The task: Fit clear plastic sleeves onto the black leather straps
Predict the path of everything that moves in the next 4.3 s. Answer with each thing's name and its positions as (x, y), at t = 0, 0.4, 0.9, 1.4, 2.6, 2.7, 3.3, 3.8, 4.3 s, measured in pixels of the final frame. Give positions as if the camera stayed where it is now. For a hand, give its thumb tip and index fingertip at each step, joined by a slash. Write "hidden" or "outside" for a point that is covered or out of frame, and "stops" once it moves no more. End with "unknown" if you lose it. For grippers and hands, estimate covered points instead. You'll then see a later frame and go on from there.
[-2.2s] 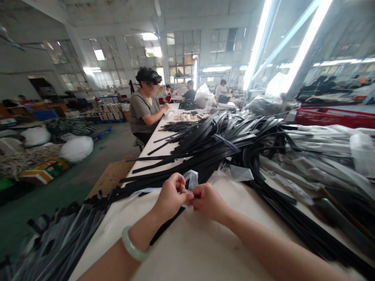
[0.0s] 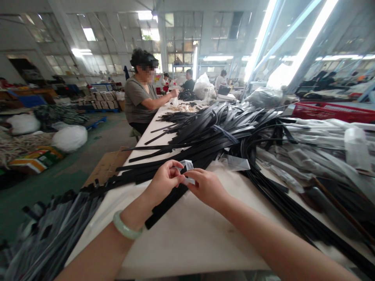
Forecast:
clear plastic sleeve: (187, 171) (186, 172) (187, 173) (186, 163) (183, 174) (182, 176) (182, 183) (180, 184) (180, 187)
left hand: (187, 177)/(183, 168) (187, 178)/(183, 174) (188, 175)/(185, 174) (144, 197)/(145, 185) (184, 173)/(181, 158) (184, 170)/(179, 156) (186, 178)/(177, 167) (186, 175)/(183, 162) (187, 181)/(179, 168)
right hand: (187, 182)/(183, 180) (185, 185)/(180, 185) (183, 186)/(184, 192) (223, 150)/(220, 153) (182, 175)/(183, 186) (181, 177)/(184, 189) (180, 179)/(191, 194) (182, 182)/(183, 187) (181, 185)/(182, 191)

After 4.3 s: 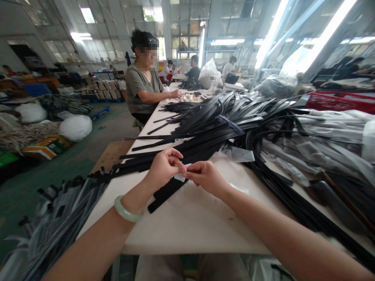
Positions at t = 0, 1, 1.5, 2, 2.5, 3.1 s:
clear plastic sleeve: (181, 176) (188, 166) (184, 175) (183, 176) (187, 170) (188, 170)
left hand: (189, 170)/(181, 158) (190, 163)/(185, 168) (186, 170)/(181, 175) (191, 167)/(182, 178) (193, 170)/(188, 171) (188, 171)/(188, 175)
right hand: (182, 174)/(184, 179) (192, 165)/(188, 168) (182, 170)/(179, 167) (183, 180)/(186, 181) (182, 173)/(186, 166) (181, 178)/(182, 167)

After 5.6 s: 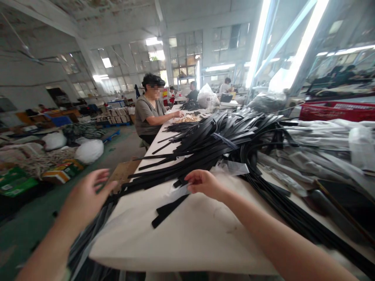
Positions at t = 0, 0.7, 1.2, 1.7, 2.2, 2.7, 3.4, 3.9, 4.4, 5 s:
clear plastic sleeve: (176, 194) (183, 204) (182, 205) (182, 207) (182, 208) (176, 203) (176, 209) (176, 209) (177, 210) (174, 216)
left hand: (119, 177)/(112, 173) (191, 179)/(188, 183) (185, 179)/(184, 182) (186, 183)/(183, 186) (187, 184)/(176, 185) (175, 175)/(167, 178) (177, 188)/(173, 188) (178, 189)/(174, 189) (177, 187)/(174, 189) (184, 186)/(187, 187)
right hand: (186, 191)/(186, 182) (187, 180)/(190, 180) (183, 182)/(188, 185) (182, 185)/(188, 187) (182, 192)/(184, 188) (188, 189)/(183, 183) (192, 193)/(192, 190) (186, 185)/(189, 185) (186, 188)/(189, 189) (188, 188)/(191, 188)

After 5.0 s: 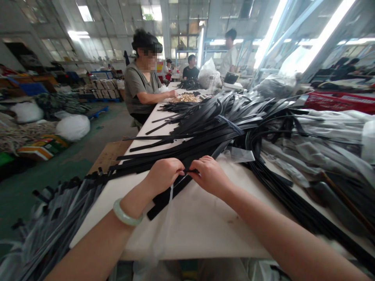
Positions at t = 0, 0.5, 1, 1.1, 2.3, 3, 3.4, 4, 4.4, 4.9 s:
clear plastic sleeve: (171, 205) (165, 206) (150, 205) (144, 210) (160, 210) (164, 207) (174, 204) (164, 207) (163, 207) (164, 201)
black leather strap: (189, 172) (191, 172) (188, 174) (187, 176) (192, 174) (199, 171) (187, 186) (193, 177) (194, 177) (191, 172)
left hand: (183, 172)/(186, 173) (183, 169)/(184, 173) (187, 181)/(187, 174) (182, 183)/(181, 185) (197, 181)/(189, 190) (190, 161)/(192, 187) (192, 167)/(193, 183) (195, 170)/(193, 189) (194, 172)/(194, 191) (192, 168)/(191, 184)
right hand: (187, 174)/(190, 175) (196, 165)/(198, 170) (190, 171)/(191, 176) (189, 171)/(193, 175) (196, 164)/(202, 171) (207, 147)/(215, 161) (190, 163)/(201, 173) (198, 158)/(207, 171) (203, 153)/(214, 166) (210, 140)/(204, 152)

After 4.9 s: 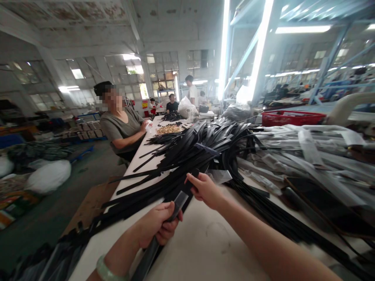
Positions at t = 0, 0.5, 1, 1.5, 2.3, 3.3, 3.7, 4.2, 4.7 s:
clear plastic sleeve: (155, 245) (152, 257) outside outside hidden hidden hidden hidden hidden
black leather strap: (179, 205) (170, 216) outside outside hidden hidden hidden hidden hidden
clear plastic sleeve: hidden hidden (160, 221) (160, 221) (160, 221) (155, 215) (156, 218) (155, 215) (151, 209)
black leather strap: (151, 270) (151, 270) (151, 270) (151, 270) (194, 218) (178, 222) (175, 223) (164, 228) (158, 237)
right hand: (189, 171)/(188, 182) (180, 185)/(178, 194) (174, 240)/(164, 235) (178, 210)/(176, 205) (181, 247)/(184, 234) (182, 219)/(167, 210) (180, 218)/(166, 212) (179, 221)/(161, 212) (174, 228)/(156, 216)

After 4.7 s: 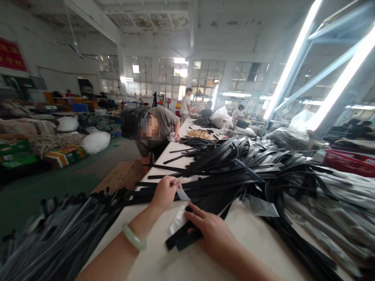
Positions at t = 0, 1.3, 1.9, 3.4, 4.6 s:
clear plastic sleeve: (180, 205) (175, 227) (178, 231) (170, 240) (177, 255)
black leather strap: (192, 237) (215, 206) (214, 198) (218, 218) (220, 248)
left hand: (183, 181)/(181, 189) (195, 204)/(191, 208) (201, 210)/(192, 209) (205, 222)/(205, 226) (224, 252)/(216, 267)
right hand: (202, 235)/(184, 214) (209, 208)/(205, 204) (219, 207)/(219, 211) (219, 216)/(232, 234) (217, 236)/(237, 250)

